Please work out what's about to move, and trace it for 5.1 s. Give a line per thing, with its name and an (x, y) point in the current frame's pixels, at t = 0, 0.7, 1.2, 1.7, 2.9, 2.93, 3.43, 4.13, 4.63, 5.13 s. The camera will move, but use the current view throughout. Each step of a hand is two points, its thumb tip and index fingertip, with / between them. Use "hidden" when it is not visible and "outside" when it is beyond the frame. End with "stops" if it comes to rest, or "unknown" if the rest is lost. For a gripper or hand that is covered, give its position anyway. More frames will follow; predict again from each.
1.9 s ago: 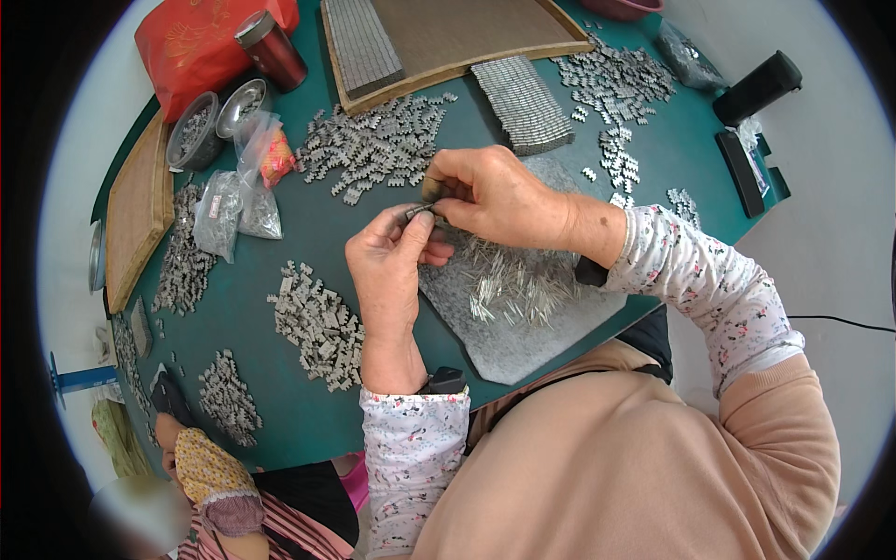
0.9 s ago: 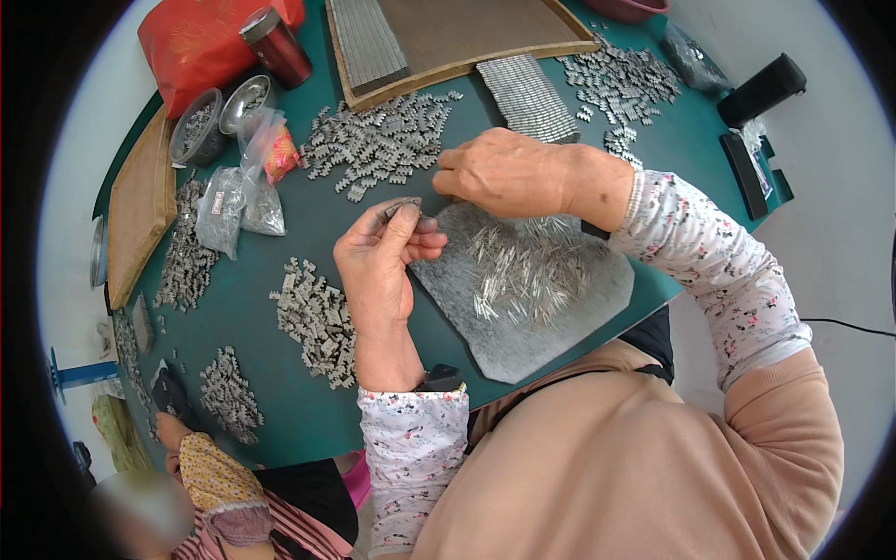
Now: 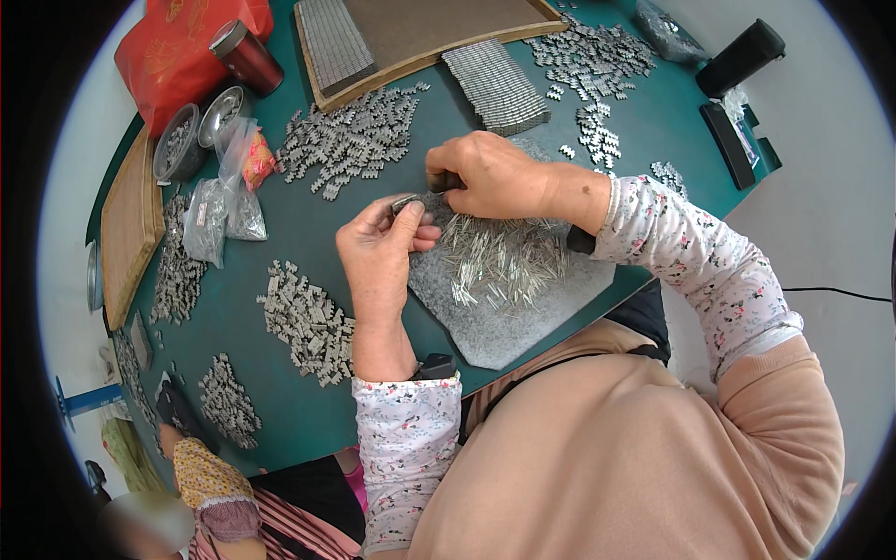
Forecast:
partly assembled metal watch band: (406, 203) (430, 206) (426, 206) (449, 211) (469, 219) (469, 219) (473, 224) (479, 226) (510, 247) (468, 218)
left hand: (417, 201)/(418, 198) (438, 202)/(445, 202) (429, 205)/(435, 201) (462, 212)/(467, 211) (478, 224)/(484, 217) (478, 224)/(484, 217) unknown
right hand: (455, 195)/(443, 180) (471, 192)/(466, 179) (490, 205)/(488, 195) (499, 199)/(487, 185) (490, 207)/(486, 204) (491, 207)/(487, 204) (494, 212)/(493, 207) (501, 214)/(497, 210) (532, 258)/(532, 233) (511, 226)/(507, 211)

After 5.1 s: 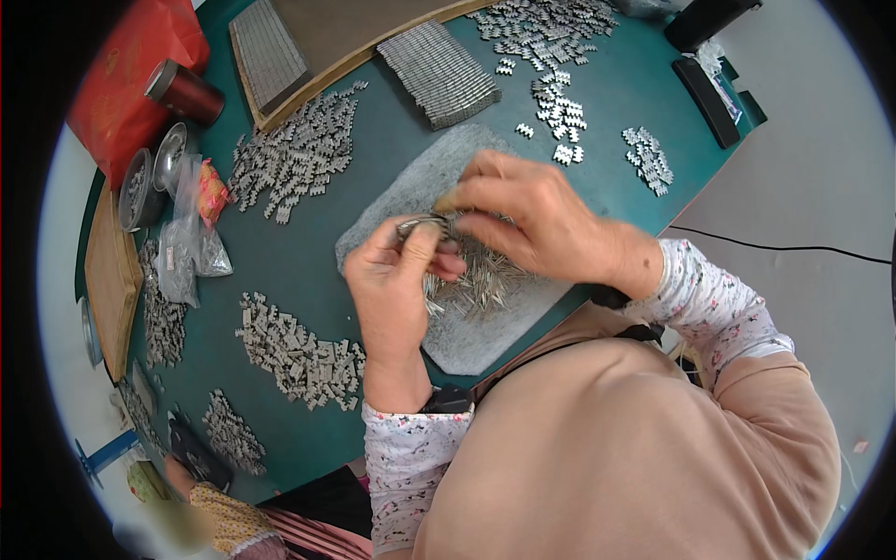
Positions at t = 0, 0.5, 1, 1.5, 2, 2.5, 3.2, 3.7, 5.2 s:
partly assembled metal watch band: (421, 223) (388, 219) (392, 218) (394, 218) (432, 225) (434, 250) (456, 241) (445, 242) (428, 230)
left hand: (430, 223)/(440, 224) (394, 218)/(404, 215) (387, 214)/(405, 215) (395, 216)/(409, 214) (439, 228)/(448, 220) (459, 239)/(463, 234) (470, 243)/(479, 235) (450, 237)/(464, 234) (416, 230)/(446, 229)
right hand: (468, 225)/(461, 210) (454, 203)/(455, 193) (461, 189)/(459, 178) (451, 194)/(443, 178) (462, 212)/(444, 205) (472, 240)/(461, 229) (491, 243)/(492, 222) (478, 256)/(453, 218) (431, 209)/(436, 198)

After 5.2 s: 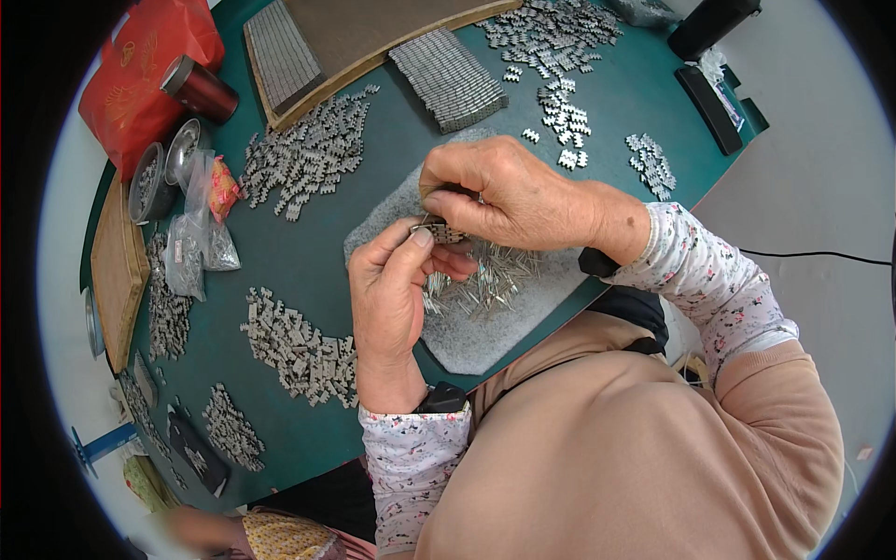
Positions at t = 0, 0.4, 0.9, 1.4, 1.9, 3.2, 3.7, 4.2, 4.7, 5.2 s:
partly assembled metal watch band: (435, 228) (444, 234) (456, 236) (436, 219) (435, 226) (444, 225) (330, 214) (282, 231) (289, 224) (291, 235)
left hand: (424, 228)/(452, 229) (437, 234)/(463, 234) (459, 234)/(478, 240) (432, 222)/(456, 227) (422, 223)/(450, 216) (425, 218)/(452, 210) (300, 207)/(341, 211) (253, 230)/(283, 227) (276, 223)/(290, 229) (283, 223)/(296, 219)
right hand: (439, 208)/(443, 198) (446, 210)/(450, 200) (465, 231)/(476, 218) (452, 236)/(453, 211) (458, 255)/(436, 207) (451, 249)/(432, 210) (383, 170)/(380, 149) (382, 183)/(359, 173) (360, 187)/(337, 176) (380, 194)/(370, 181)

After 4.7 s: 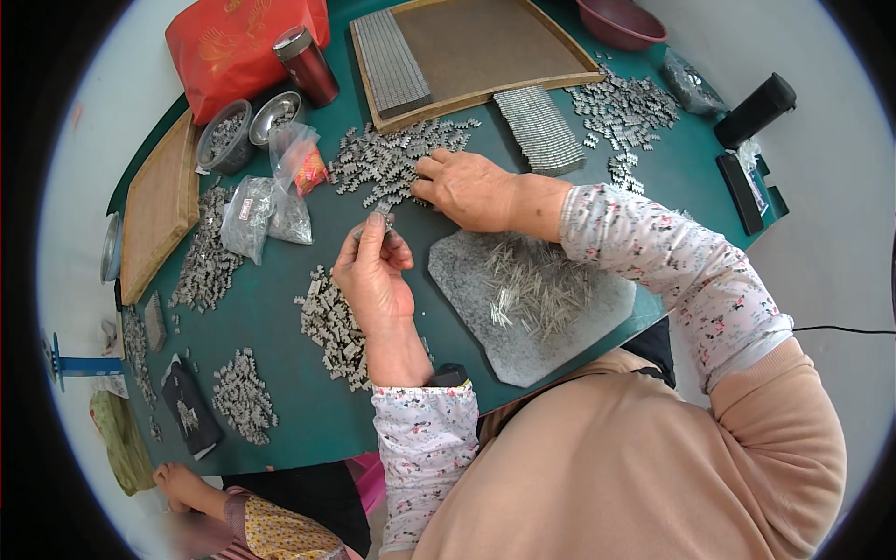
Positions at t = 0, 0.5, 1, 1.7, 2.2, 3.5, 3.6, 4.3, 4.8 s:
partly assembled metal watch band: (382, 217) (380, 227) (407, 227) (433, 232) (468, 237) (487, 241) (490, 241) (513, 249) (508, 248)
gray metal watch link: hidden hidden (463, 221) (473, 225) (490, 233) hidden hidden hidden hidden
left hand: (372, 213)/(380, 222) (378, 214)/(387, 215) (419, 217)/(423, 219) (448, 225)/(450, 224) (483, 237)/(483, 233) (503, 239)/(504, 234) (507, 241)/(508, 236) (528, 255)/(531, 249) (525, 253)/(529, 250)
right hand: (443, 205)/(424, 189) (463, 215)/(456, 202) (470, 209)/(467, 203) (487, 228)/(484, 215) (507, 238)/(500, 224) (552, 231)/(545, 220) (552, 229)/(545, 219) (546, 243)/(535, 229) (539, 256)/(538, 230)

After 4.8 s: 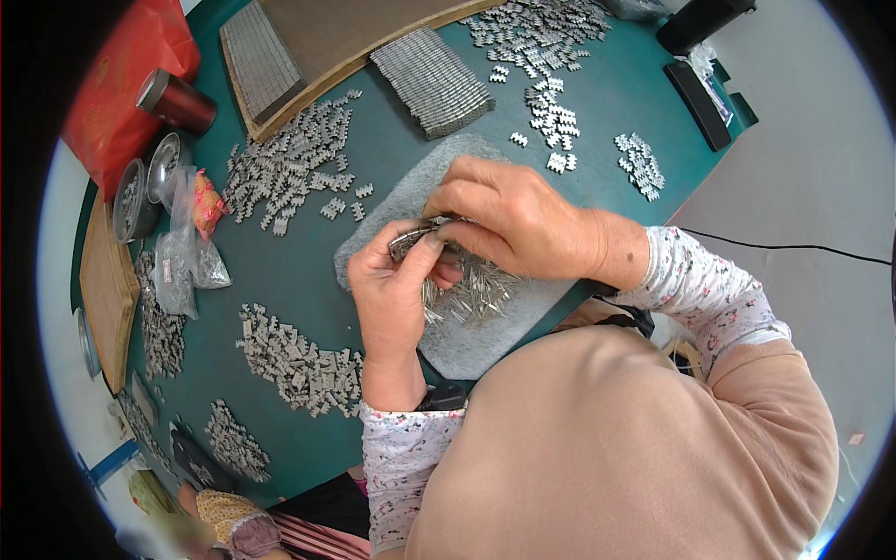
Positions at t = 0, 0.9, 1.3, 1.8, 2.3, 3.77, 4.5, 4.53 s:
partly assembled metal watch band: (413, 237) (381, 224) (380, 229) (372, 225) (376, 226) (369, 228) (428, 190) (427, 191)
left hand: (436, 236)/(442, 229) (364, 220)/(387, 229) (343, 227)/(381, 221) (334, 226)/(378, 211) (343, 223)/(376, 218) (377, 217)/(383, 216) (409, 185)/(436, 189) (407, 185)/(436, 190)
right hand: (452, 237)/(441, 208) (492, 208)/(489, 190) (464, 263)/(450, 248) (679, 298)/(637, 265) (569, 247)/(530, 189) (487, 266)/(482, 256) (521, 149)/(522, 141) (521, 149)/(522, 140)

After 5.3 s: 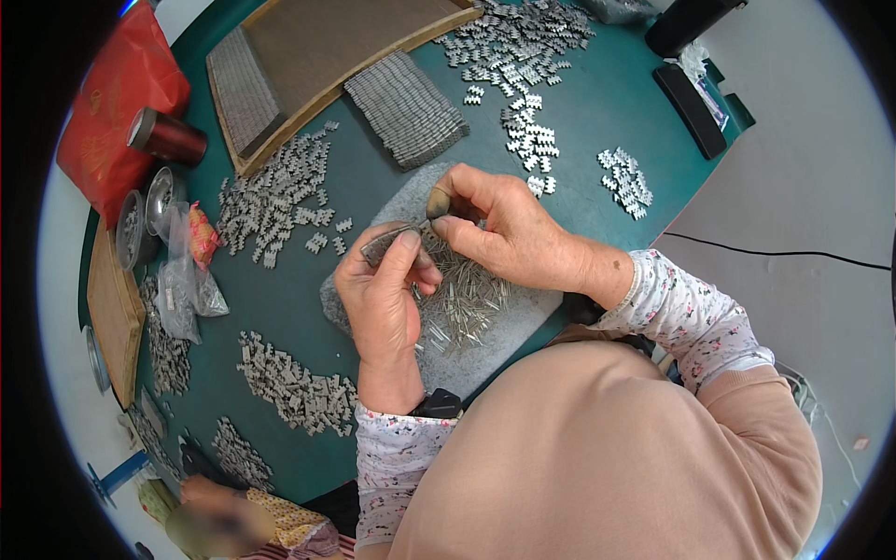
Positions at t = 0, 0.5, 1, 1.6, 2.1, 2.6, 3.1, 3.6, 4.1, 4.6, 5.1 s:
partly assembled metal watch band: (391, 238) (400, 239) (403, 240) (350, 236) (366, 233) (388, 234) (404, 239) (413, 249) (395, 239) (396, 239) (411, 242)
left hand: (410, 231)/(414, 228) (419, 236)/(423, 225) (423, 239)/(421, 227) (360, 230)/(367, 224) (376, 230)/(384, 224) (409, 231)/(412, 223) (425, 234)/(429, 228) (424, 244)/(427, 237) (417, 235)/(422, 229) (418, 237)/(422, 230) (429, 240)/(435, 230)
right hand: (444, 227)/(443, 214) (442, 232)/(446, 217) (447, 235)/(448, 218) (463, 219)/(460, 211) (473, 221)/(457, 214) (449, 204)/(448, 195) (446, 216)/(447, 209) (458, 238)/(461, 225) (472, 213)/(463, 205) (467, 224)/(455, 212) (438, 221)/(437, 218)

